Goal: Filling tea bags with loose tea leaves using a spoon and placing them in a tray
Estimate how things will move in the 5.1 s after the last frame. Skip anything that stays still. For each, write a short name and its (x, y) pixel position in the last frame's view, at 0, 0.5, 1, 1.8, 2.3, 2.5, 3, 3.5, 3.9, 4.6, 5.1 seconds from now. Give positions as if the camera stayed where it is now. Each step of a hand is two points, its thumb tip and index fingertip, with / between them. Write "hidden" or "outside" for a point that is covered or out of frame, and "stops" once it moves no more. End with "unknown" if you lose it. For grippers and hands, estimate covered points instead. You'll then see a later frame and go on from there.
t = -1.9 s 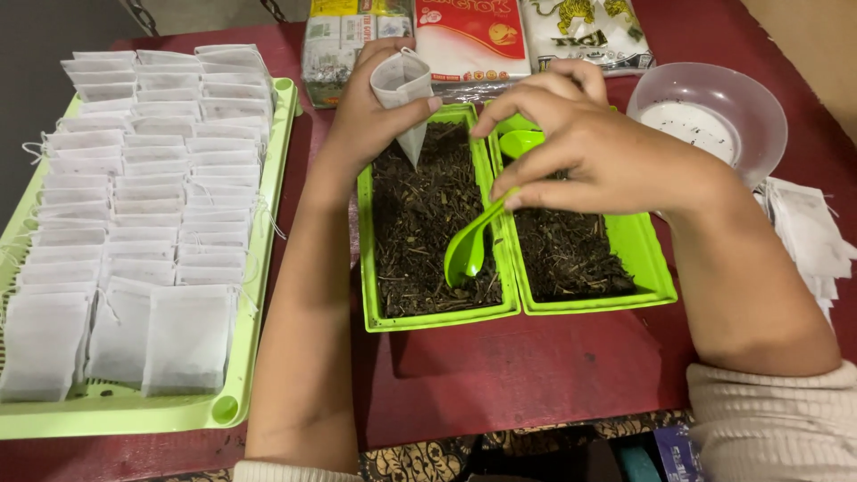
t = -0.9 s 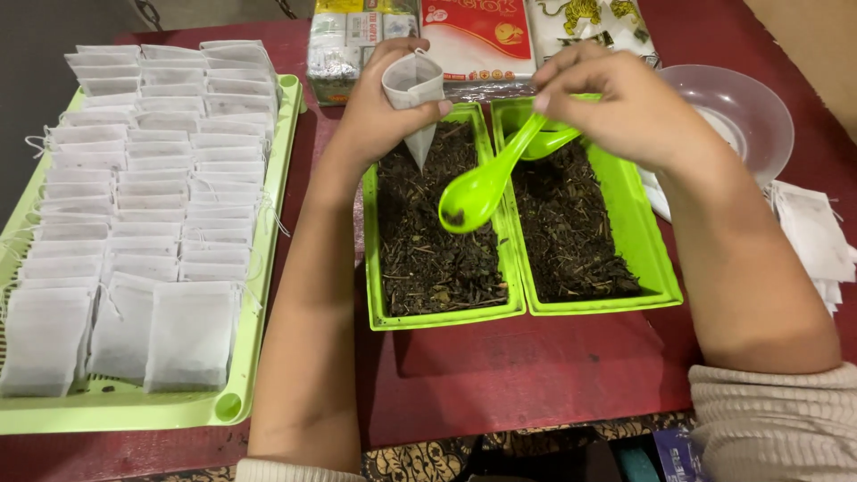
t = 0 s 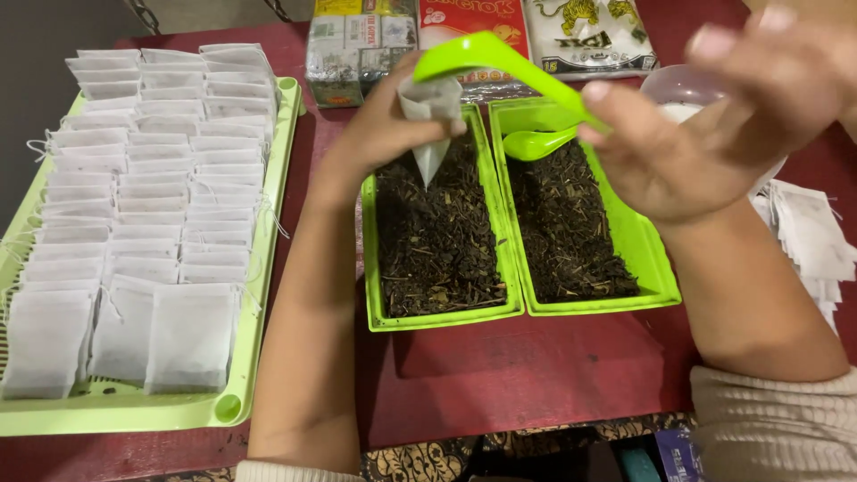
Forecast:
green plastic spoon: (501, 60) (454, 244) (499, 250) (433, 179) (451, 207) (456, 208) (465, 214) (484, 182) (531, 43) (504, 101) (468, 173)
white drawstring tea bag: (431, 122) (399, 97) (404, 98) (402, 99) (403, 100) (404, 101) (406, 103) (406, 105) (449, 126) (381, 69) (470, 135)
left hand: (466, 134)/(434, 52) (430, 90)/(409, 51) (435, 93)/(417, 66) (433, 93)/(415, 67) (436, 96)/(417, 68) (436, 97)/(421, 70) (439, 100)/(424, 74) (438, 102)/(423, 76) (475, 144)/(468, 77) (412, 56)/(374, 18) (505, 126)/(532, 56)
right hand: (589, 135)/(591, 84) (469, 214)/(481, 218) (523, 205)/(527, 210) (449, 174)/(459, 159) (470, 175)/(472, 170) (478, 168)/(481, 172) (484, 163)/(488, 168) (516, 117)/(515, 124) outside/(646, 50) (545, 45)/(553, 55) (501, 179)/(479, 128)

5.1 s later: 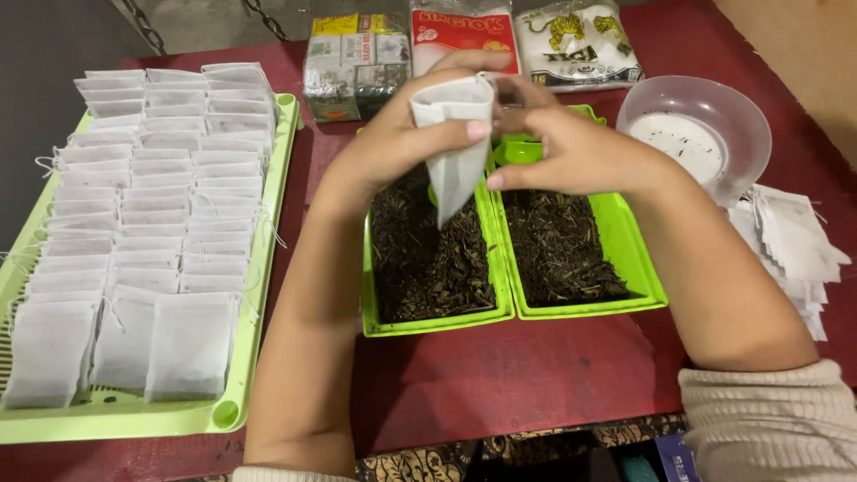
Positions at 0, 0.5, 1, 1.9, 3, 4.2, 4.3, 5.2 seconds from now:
white drawstring tea bag: (454, 145) (483, 112) (501, 120) (492, 135) (504, 126) (501, 124) (499, 123) (497, 139)
left hand: (486, 136)/(510, 70) (475, 144)/(467, 123) (482, 168)/(473, 146) (482, 169)/(484, 141) (480, 149)/(460, 145) (480, 160)/(476, 134) (480, 159)/(478, 134) (486, 179)/(486, 142)
right hand: (486, 186)/(465, 138) (489, 168)/(487, 147) (499, 146)/(493, 115) (497, 164)/(490, 130) (505, 146)/(511, 99) (518, 121)/(514, 130) (518, 122)/(510, 129) (500, 150)/(504, 128)

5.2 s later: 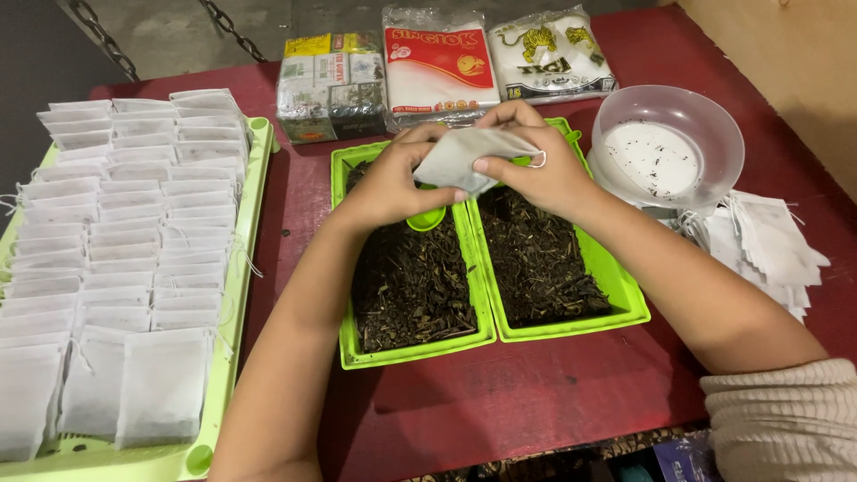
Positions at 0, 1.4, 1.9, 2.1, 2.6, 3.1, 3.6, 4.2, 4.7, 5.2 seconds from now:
white drawstring tea bag: (471, 158) (451, 175) (449, 152) (447, 149) (445, 148) (446, 148) (451, 156) (457, 132) (460, 141) (461, 131)
left hand: (463, 198)/(462, 160) (452, 181)/(447, 165) (449, 145)/(452, 172) (447, 135)/(451, 170) (457, 169)/(454, 137) (450, 169)/(453, 142) (454, 166)/(458, 157) (463, 192)/(466, 167) (463, 203)/(467, 177) (468, 193)/(468, 172)
right hand: (475, 169)/(479, 147) (478, 166)/(483, 157) (479, 166)/(483, 169) (481, 167)/(490, 166) (479, 168)/(489, 166) (482, 162)/(487, 163) (474, 186)/(480, 168) (478, 169)/(480, 153) (472, 185)/(478, 168) (478, 164)/(488, 159)

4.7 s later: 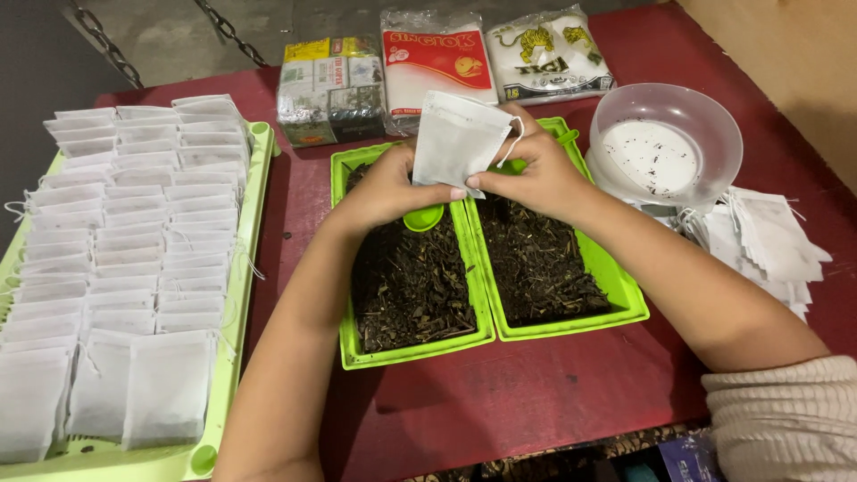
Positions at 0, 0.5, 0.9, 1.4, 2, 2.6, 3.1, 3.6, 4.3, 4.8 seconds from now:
white drawstring tea bag: (458, 142) (458, 132) (455, 138) (476, 126) (505, 87) (593, 97) (654, 126) (648, 141) stops
left hand: (461, 203)/(465, 177) (466, 193)/(465, 172) (454, 161)/(452, 159) (435, 141)/(429, 138) (350, 104)/(366, 110) (332, 120)/(354, 125) (312, 132)/(354, 140) (317, 134)/(360, 140) stops
right hand: (470, 185)/(476, 168) (476, 164)/(485, 159) (473, 176)/(479, 163) (479, 163)/(479, 150) (498, 132)/(501, 115) (589, 135)/(596, 122) (655, 149)/(692, 171) (683, 130)/(710, 106) (682, 124)/(696, 113) (683, 125)/(694, 117)

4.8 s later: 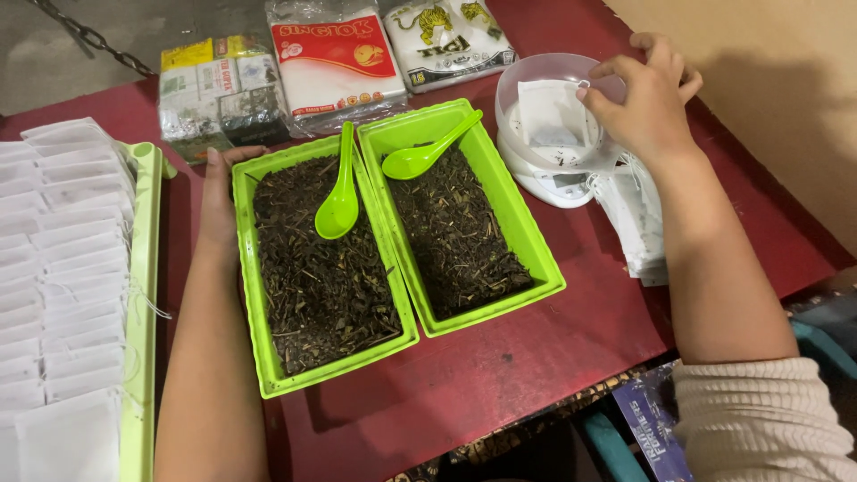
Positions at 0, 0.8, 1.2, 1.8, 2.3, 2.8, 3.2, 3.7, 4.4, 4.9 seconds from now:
white drawstring tea bag: (553, 114) (553, 114) (553, 114) (554, 115) (552, 118) (428, 126) (141, 308) outside outside outside
left hand: (212, 151)/(259, 153) (211, 150)/(262, 153) (214, 149)/(263, 153) (222, 153)/(266, 155) (221, 152)/(264, 157) (292, 148)/(274, 114) (74, 294)/(81, 301) outside outside outside
right hand: (580, 95)/(590, 86) (577, 97)/(586, 89) (579, 100)/(586, 91) (560, 93)/(548, 85) (551, 87)/(546, 89) (446, 89)/(443, 92) (174, 291)/(116, 215) outside/(1, 413) (42, 431)/(46, 421) (41, 431)/(54, 421)

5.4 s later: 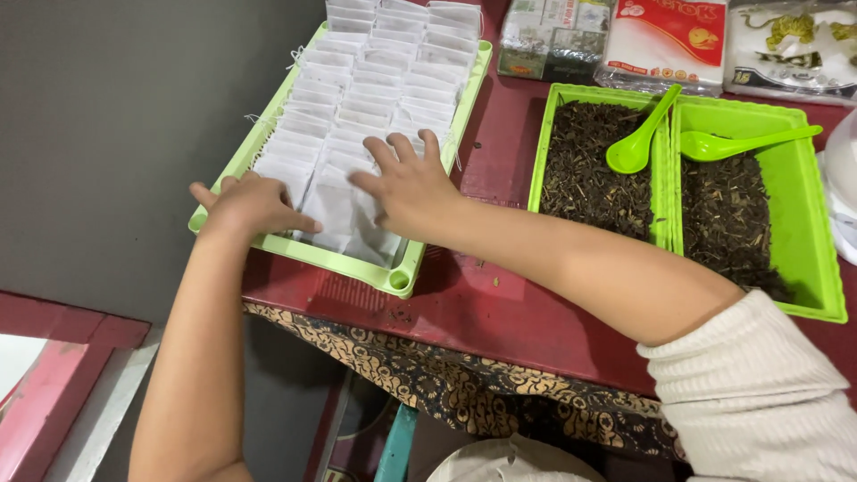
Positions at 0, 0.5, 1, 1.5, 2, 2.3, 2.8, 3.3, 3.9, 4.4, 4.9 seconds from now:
white drawstring tea bag: hidden hidden hidden hidden outside outside outside outside (692, 105) (696, 117) (690, 125)
left hand: (319, 228)/(287, 213) (336, 246)/(294, 197) (370, 199)/(350, 181) (596, 213)/(587, 136) (812, 222)/(810, 141) (830, 180)/(800, 108) (686, 123)/(687, 77) (727, 136)/(739, 89) (694, 94)/(679, 91) (682, 109)/(706, 98) (672, 99)/(661, 103)
right hand: (380, 220)/(361, 181) (399, 232)/(377, 168) (428, 234)/(426, 181) (728, 178)/(737, 119) outside outside outside outside (721, 116)/(744, 93) (730, 103)/(739, 105) (722, 121)/(734, 109)

